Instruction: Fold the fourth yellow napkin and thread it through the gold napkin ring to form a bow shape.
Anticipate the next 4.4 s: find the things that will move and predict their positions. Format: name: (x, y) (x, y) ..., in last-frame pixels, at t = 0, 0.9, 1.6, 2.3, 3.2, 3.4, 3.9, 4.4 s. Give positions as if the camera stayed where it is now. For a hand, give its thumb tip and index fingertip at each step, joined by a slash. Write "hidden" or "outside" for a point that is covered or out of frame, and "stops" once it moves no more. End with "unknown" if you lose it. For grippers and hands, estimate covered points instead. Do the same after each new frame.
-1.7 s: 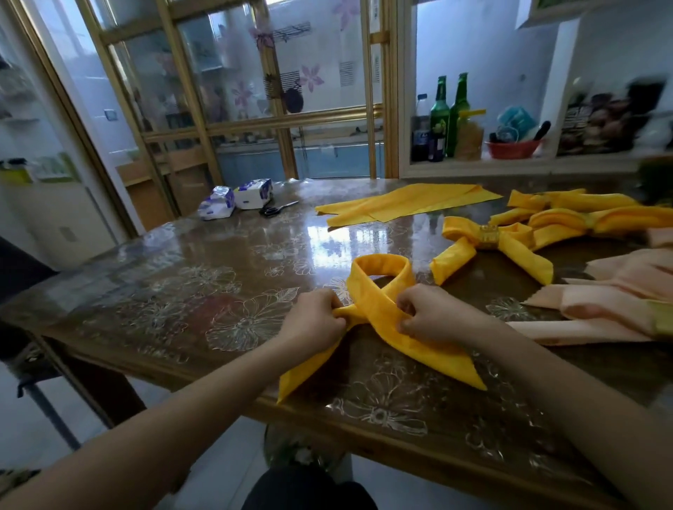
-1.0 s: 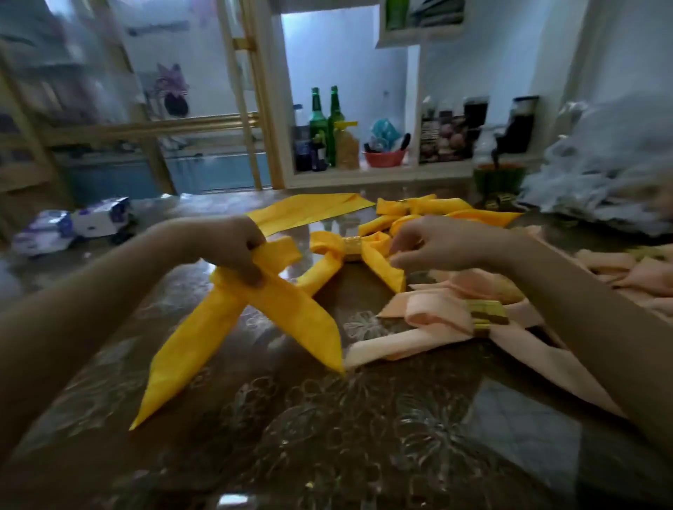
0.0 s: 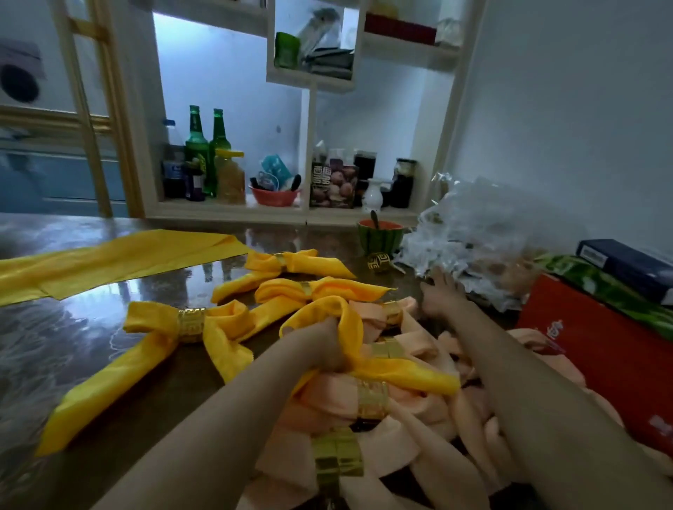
yellow cloth napkin: (352, 352) (307, 345) outside outside outside outside outside outside
gold napkin ring: hidden (394, 254) outside outside outside outside outside outside
left hand: (348, 362)/(334, 311) (319, 331)/(313, 304) outside outside outside outside outside outside
right hand: (423, 301)/(423, 279) (402, 256)/(392, 248) outside outside outside outside outside outside

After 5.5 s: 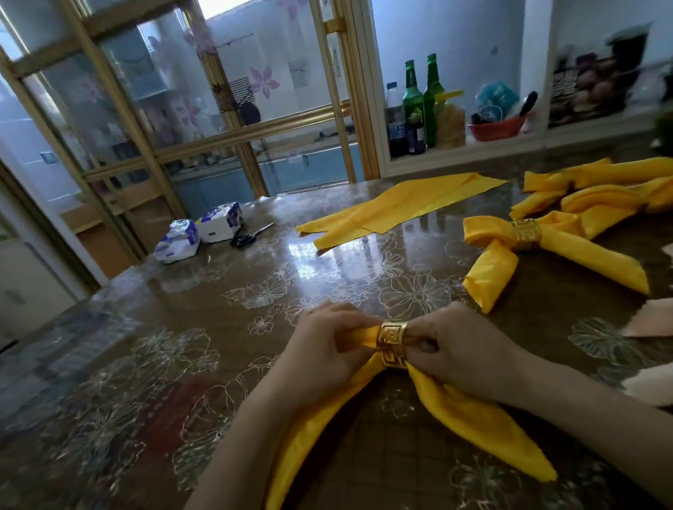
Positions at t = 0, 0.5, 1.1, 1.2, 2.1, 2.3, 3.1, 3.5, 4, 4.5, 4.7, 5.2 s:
yellow cloth napkin: (384, 358) (396, 333) (401, 325) (404, 317) (392, 340) (377, 349) (388, 349) (382, 330) (396, 314) (403, 295) (399, 300) (404, 304)
gold napkin ring: (392, 344) (372, 325) (401, 321) (411, 307) (394, 329) (376, 339) (384, 341) (375, 317) (396, 302) (409, 280) (403, 287) (405, 290)
left hand: (376, 345)/(395, 314) (387, 342)/(389, 294) (419, 344)/(376, 261) (387, 314)/(336, 273) (333, 327)/(346, 332) (322, 318)/(358, 340) (401, 361)/(386, 335) (386, 333)/(377, 318) (381, 372)/(370, 337) (345, 331)/(386, 330) (348, 346)/(381, 366) (359, 375)/(368, 316)
right hand: (391, 342)/(402, 353) (404, 310)/(406, 326) (413, 294)/(412, 306) (424, 286)/(420, 291) (435, 317)/(425, 272) (416, 338)/(394, 321) (411, 312)/(406, 305) (411, 311)/(393, 298) (422, 280)/(414, 281) (434, 261)/(416, 269) (430, 265)/(411, 271) (432, 264)/(416, 267)

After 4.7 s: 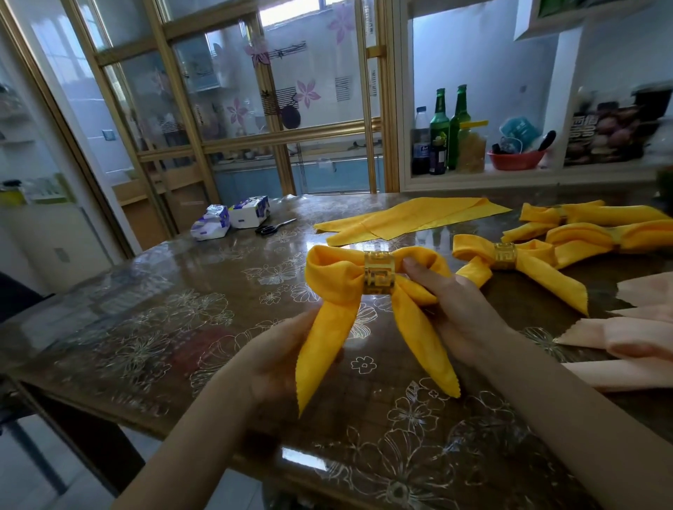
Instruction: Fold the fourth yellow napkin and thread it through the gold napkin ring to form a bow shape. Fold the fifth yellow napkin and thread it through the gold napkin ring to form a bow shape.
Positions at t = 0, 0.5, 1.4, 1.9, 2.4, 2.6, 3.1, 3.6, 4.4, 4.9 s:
yellow cloth napkin: (374, 282) (376, 284) (454, 273) (497, 284) stops
gold napkin ring: (379, 272) (378, 274) (453, 267) (493, 281) stops
yellow cloth napkin: (410, 218) (410, 218) (410, 218) (410, 218) (410, 218) (410, 218) (410, 218) (359, 246) (218, 296) (260, 279)
left hand: (330, 308)/(353, 328) (334, 327)/(348, 288) (426, 262)/(419, 279) (461, 315)/(437, 290) (371, 262)/(367, 259) (367, 253)/(363, 243) (403, 240)/(393, 244) (275, 271)/(281, 274) (55, 238)/(66, 236) (82, 213)/(89, 206)
right hand: (401, 259)/(391, 264) (403, 258)/(395, 262) (471, 246)/(501, 238) (518, 266)/(553, 262) (397, 303)/(388, 287) (380, 317)/(380, 306) (387, 318)/(391, 302) (377, 313)/(381, 271) (330, 279)/(335, 282) (393, 277)/(394, 250)

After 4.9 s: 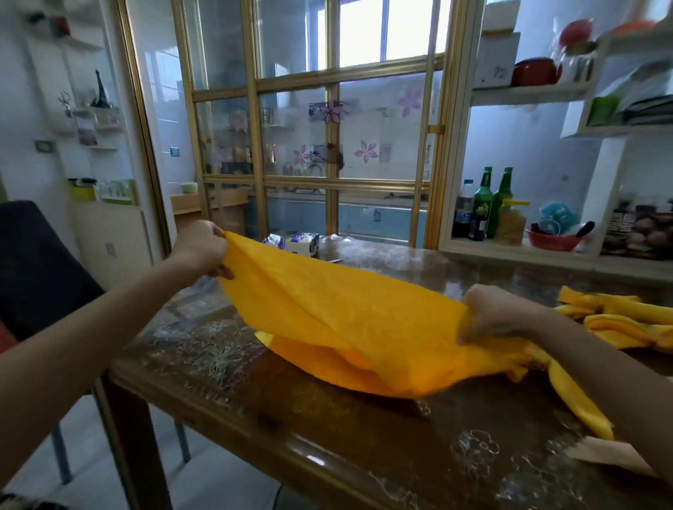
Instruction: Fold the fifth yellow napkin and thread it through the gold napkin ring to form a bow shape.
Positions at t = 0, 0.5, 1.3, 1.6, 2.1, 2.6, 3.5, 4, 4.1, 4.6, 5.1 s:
yellow cloth napkin: (363, 321) (392, 185) (321, 363) (303, 318) (303, 319) (307, 343) (319, 332) (325, 354) (338, 374) (353, 393) (348, 400)
left hand: (220, 242)/(220, 235) (229, 122)/(239, 127) (142, 351)/(152, 357) (174, 313)/(158, 303) (258, 349)/(271, 346) (291, 360)/(277, 342) (278, 322)/(271, 324) (250, 375)/(287, 349) (256, 387)/(296, 360) (331, 380)/(316, 352) (321, 383)/(308, 358)
right hand: (454, 336)/(454, 313) (546, 53)/(540, 51) (353, 355)/(362, 350) (336, 257)/(340, 245) (364, 347)/(364, 352) (344, 368)/(349, 345) (397, 365)/(385, 347) (430, 374)/(410, 365) (463, 418)/(431, 393) (389, 405)/(390, 369) (375, 403)/(378, 384)

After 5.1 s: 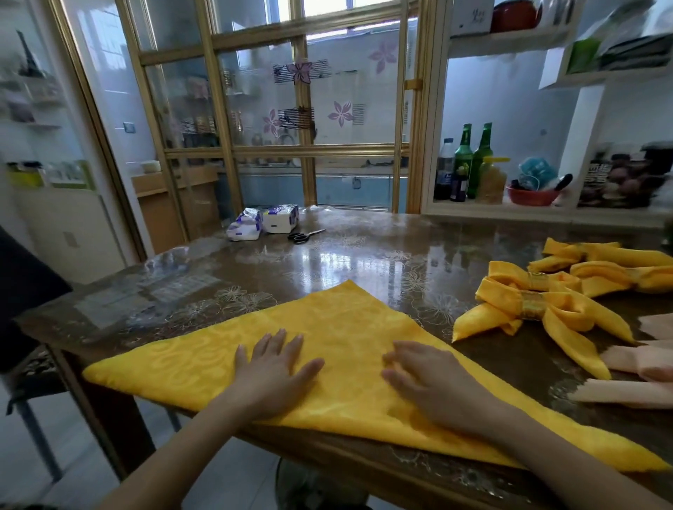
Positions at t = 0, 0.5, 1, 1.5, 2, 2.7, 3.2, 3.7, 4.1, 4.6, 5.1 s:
yellow cloth napkin: (347, 368) (348, 365) (362, 368) (359, 368) (368, 370) (370, 377) (367, 377) (365, 381) (368, 380) (366, 380) (368, 385)
left hand: (316, 354)/(299, 330) (271, 323)/(262, 317) (287, 322)/(289, 314) (302, 303)/(293, 305) (335, 295)/(342, 292) (351, 293)/(354, 282) (349, 294)/(358, 291) (357, 293)/(353, 295) (353, 301)/(357, 294) (363, 289)/(352, 302) (355, 300)/(357, 299)
right hand: (375, 368)/(375, 348) (419, 347)/(433, 335) (443, 330)/(460, 336) (420, 315)/(420, 313) (391, 300)/(385, 291) (381, 283)/(378, 282) (379, 289)/(371, 287) (376, 297)/(368, 299) (374, 301)/(372, 300) (380, 304)/(373, 300) (378, 309)/(372, 306)

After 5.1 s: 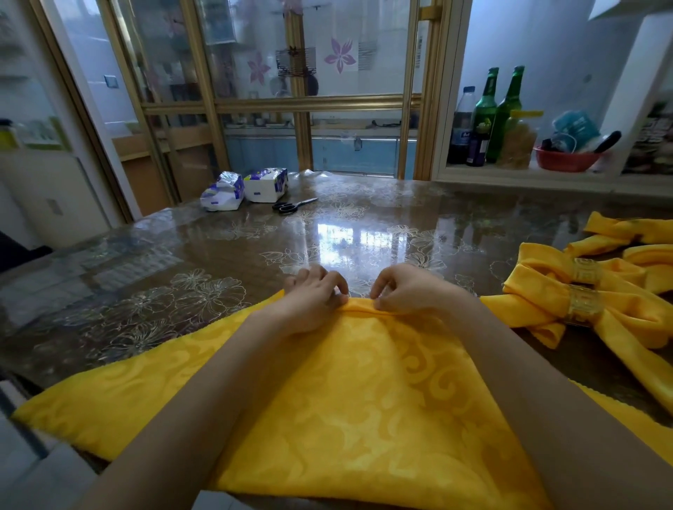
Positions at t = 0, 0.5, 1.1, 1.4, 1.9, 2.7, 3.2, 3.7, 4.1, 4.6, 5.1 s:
yellow cloth napkin: (357, 400) (348, 388) (350, 395) (357, 389) (351, 403) (355, 396) (366, 405) (356, 417) (354, 412) (362, 401) (386, 411)
left hand: (345, 290)/(347, 287) (317, 300)/(321, 290) (338, 307)/(338, 283) (335, 308)/(336, 290) (330, 316)/(321, 321) (332, 316)/(324, 292) (320, 310)/(313, 334) (323, 323)/(317, 334) (328, 326)/(318, 329) (300, 373)/(300, 359) (378, 375)/(357, 328)
right hand: (373, 302)/(366, 298) (386, 302)/(379, 297) (349, 307)/(353, 289) (388, 314)/(387, 295) (397, 331)/(381, 333) (396, 332)/(391, 313) (422, 340)/(397, 323) (393, 349)/(406, 359) (378, 362)/(372, 335) (454, 359)/(432, 349) (400, 350)/(411, 342)

